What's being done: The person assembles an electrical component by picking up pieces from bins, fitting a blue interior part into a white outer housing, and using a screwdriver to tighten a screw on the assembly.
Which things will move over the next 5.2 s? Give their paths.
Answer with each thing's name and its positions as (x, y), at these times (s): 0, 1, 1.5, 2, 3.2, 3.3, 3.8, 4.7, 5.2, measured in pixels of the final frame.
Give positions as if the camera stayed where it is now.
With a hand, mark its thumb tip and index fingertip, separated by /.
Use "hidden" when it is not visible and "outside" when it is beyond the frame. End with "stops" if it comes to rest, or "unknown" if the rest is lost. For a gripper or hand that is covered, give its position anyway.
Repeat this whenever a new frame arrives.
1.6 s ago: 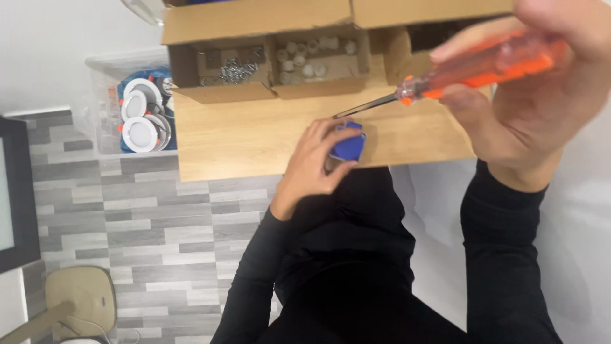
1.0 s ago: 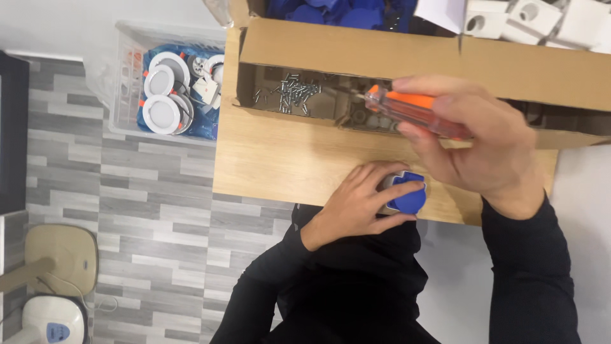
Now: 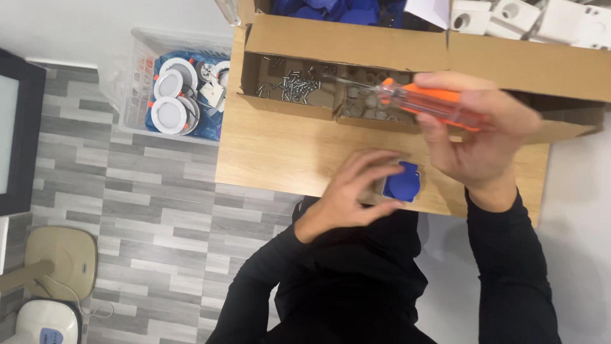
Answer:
orange-handled screwdriver: (420, 100) (585, 223) (580, 218) (603, 228) (535, 198) (532, 198) (535, 223) (534, 214) (513, 212)
blue-capped socket in white housing: (401, 182) (412, 201) (412, 201) (409, 193) (404, 195) stops
small silver screw: (329, 77) (384, 168) (401, 182) (458, 232) (446, 216) (444, 214) (453, 222) (448, 219) (436, 210)
left hand: (400, 203)/(400, 168) (373, 156)/(374, 148) (390, 174)/(390, 173) (409, 210)/(426, 191) (406, 210)/(419, 182) stops
right hand: (427, 114)/(457, 100) outside outside outside (475, 185)/(579, 155) (465, 184)/(561, 152) (527, 235)/(573, 203) (530, 219)/(563, 194) (461, 199)/(530, 181)

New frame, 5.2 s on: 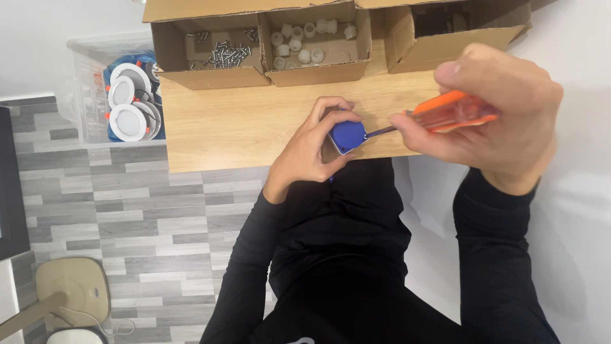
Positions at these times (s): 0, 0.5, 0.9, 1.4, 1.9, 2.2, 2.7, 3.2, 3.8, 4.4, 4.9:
orange-handled screwdriver: (437, 117) (438, 120) (432, 115) (436, 115) (438, 109) (433, 117) (428, 120) (427, 123) (431, 122) (428, 133) (429, 113)
right hand: (390, 119)/(443, 78) (444, 132)/(451, 83) (393, 125)/(433, 83) (433, 131)/(441, 83) (394, 112)/(442, 68) (393, 132)/(441, 69) (404, 133)/(425, 98) (374, 152)/(434, 80) (391, 134)/(425, 102) (441, 135)/(424, 112) (394, 128)/(426, 81)

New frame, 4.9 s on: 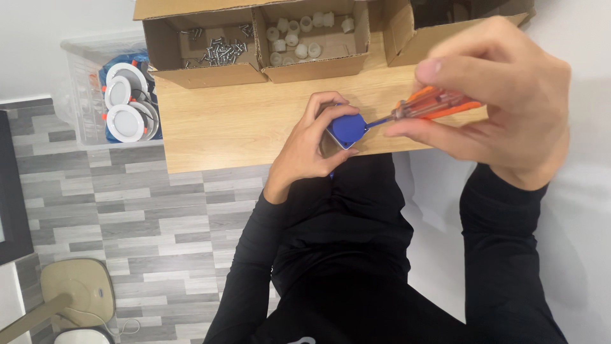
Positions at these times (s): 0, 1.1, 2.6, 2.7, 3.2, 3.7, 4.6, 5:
orange-handled screwdriver: (426, 106) (477, 90) (293, 24) (313, 40) (409, 128) (421, 150) (450, 124) (481, 131)
small silver screw: (367, 127) (368, 115) (330, 117) (330, 119) (330, 119) (330, 119) (330, 119) hidden
small silver screw: hidden hidden (178, 0) (184, 9) (275, 101) (296, 131) (317, 127) (354, 140)
left hand: (356, 150)/(356, 112) (357, 144)/(354, 101) (334, 139)/(322, 98) (300, 125)/(298, 102) (275, 117)/(271, 90) (303, 134)/(304, 124) (318, 126)/(321, 115) (356, 149)/(348, 96)
right hand: (391, 123)/(421, 73) (542, 105)/(519, 115) (308, 45)/(353, 24) (336, 50)/(379, 40) (455, 139)/(498, 136) (472, 161)/(506, 152) (505, 122)/(559, 92) (560, 129)/(532, 103)

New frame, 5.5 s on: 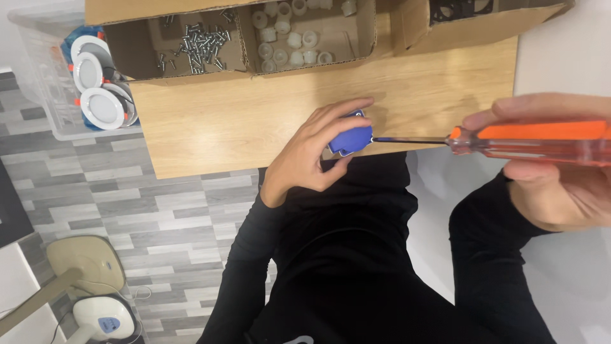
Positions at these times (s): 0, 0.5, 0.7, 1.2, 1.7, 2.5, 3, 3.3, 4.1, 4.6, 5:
orange-handled screwdriver: (496, 141) (487, 137) (487, 149) (480, 177) (455, 166) (452, 157) (474, 136) (507, 102) (249, 31) (236, 22) (320, 67)
blue-capped socket in white housing: (350, 136) (352, 136) (352, 135) (352, 136) (352, 137) (351, 138) (354, 138) (353, 136) (345, 142) (339, 127) (325, 128)
small silver screw: (372, 140) (373, 139) (374, 138) (375, 140) (377, 141) (376, 141) (380, 136) (374, 130) hidden hidden (329, 105)
left hand: (351, 156)/(370, 124) (357, 155)/(373, 122) (357, 155)/(374, 121) (357, 155)/(374, 122) (358, 157)/(373, 123) (358, 156)/(373, 122) (360, 159)/(375, 123) (364, 157)/(369, 114) (369, 149)/(356, 123) (365, 138)/(332, 97) (342, 152)/(310, 97)
right hand: (521, 163)/(509, 103) (440, 146)/(476, 116) (469, 141)/(420, 144) (526, 170)/(443, 159) (389, 189)/(496, 167) (451, 159)/(523, 156) (461, 141)/(461, 115) (548, 112)/(535, 104) (263, 41)/(277, 7) (242, 34)/(251, 4) (356, 73)/(401, 55)

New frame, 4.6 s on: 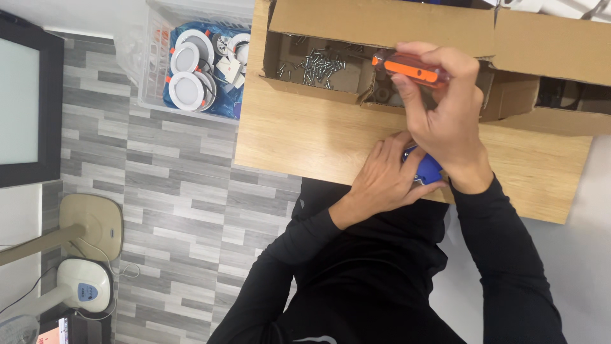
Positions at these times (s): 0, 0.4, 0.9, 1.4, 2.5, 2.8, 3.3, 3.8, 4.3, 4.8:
orange-handled screwdriver: (401, 66) (466, 116) (531, 194) (534, 211) (592, 196) (599, 187) (565, 184) (558, 169) (557, 199) (536, 187)
small silver screw: hidden (356, 71) (391, 146) (402, 170) (458, 174) (470, 172) (472, 173) (470, 173) (485, 175) (472, 176)
left hand: (444, 184)/(425, 142) (428, 189)/(413, 137) (395, 160)/(392, 136) (408, 172)/(408, 166) (443, 193)/(433, 168) (440, 188)/(433, 166) stops
right hand: (398, 75)/(425, 58) (499, 129)/(546, 126) (598, 220)/outside (609, 238)/outside outside outside/(607, 165) (552, 195)/(610, 141) (496, 160)/outside (540, 211)/(580, 189) (482, 182)/(553, 167)

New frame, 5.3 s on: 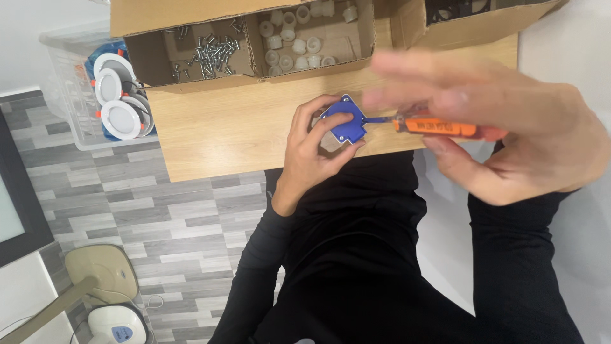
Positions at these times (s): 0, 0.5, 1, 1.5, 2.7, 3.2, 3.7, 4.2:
orange-handled screwdriver: (432, 125) (427, 125) (431, 138) (432, 121) (421, 124) (424, 129) (427, 144) (416, 121)
right hand: (432, 133)/(429, 107) (353, 128)/(433, 89) (448, 138)/(434, 118) (366, 137)/(433, 82) (470, 29)/(462, 70) (393, 144)/(415, 101) (421, 144)/(397, 126) (369, 130)/(400, 98)

